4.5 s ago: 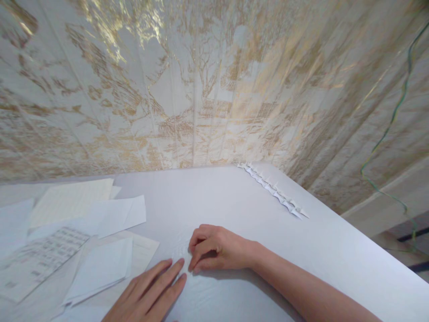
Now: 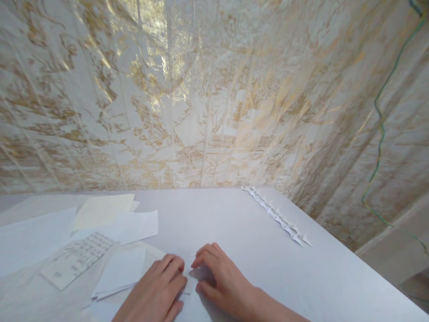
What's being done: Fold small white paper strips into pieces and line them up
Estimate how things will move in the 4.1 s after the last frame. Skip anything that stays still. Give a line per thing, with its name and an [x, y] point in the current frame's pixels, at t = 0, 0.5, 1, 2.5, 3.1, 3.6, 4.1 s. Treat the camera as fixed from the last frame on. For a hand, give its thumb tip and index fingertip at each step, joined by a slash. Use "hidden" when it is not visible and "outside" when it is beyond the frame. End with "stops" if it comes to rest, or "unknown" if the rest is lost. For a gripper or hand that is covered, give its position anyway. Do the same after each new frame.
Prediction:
left hand: [173, 299]/[186, 293] [179, 286]/[184, 290] [184, 278]/[183, 287] [185, 274]/[181, 285] [178, 279]/[183, 280] [181, 280]/[184, 269] [183, 284]/[183, 279]
right hand: [200, 290]/[191, 274] [198, 290]/[188, 295] [199, 293]/[188, 295] [192, 299]/[187, 295] [194, 302]/[188, 295] [196, 301]/[194, 299] [197, 285]/[196, 274]

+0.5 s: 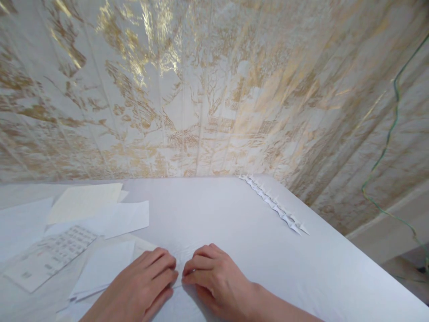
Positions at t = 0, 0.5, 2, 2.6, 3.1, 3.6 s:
small white paper piece: [178, 282] [180, 276] [179, 276] [177, 275] [179, 272] [181, 278]
left hand: [172, 280]/[177, 284] [178, 272]/[176, 281] [178, 267]/[174, 278] [171, 272]/[177, 273] [175, 273]/[178, 261] [176, 277]/[177, 272]
right hand: [193, 283]/[183, 289] [194, 286]/[182, 289] [187, 292]/[182, 289] [189, 295]/[182, 289] [191, 294]/[188, 292] [192, 278]/[190, 268]

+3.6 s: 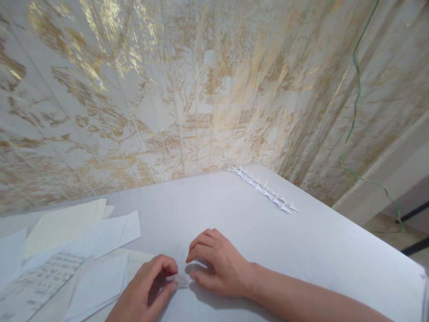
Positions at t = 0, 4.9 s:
left hand: [175, 281]/[175, 276] [176, 295]/[179, 298]
right hand: [191, 278]/[187, 269] [196, 292]/[192, 298]

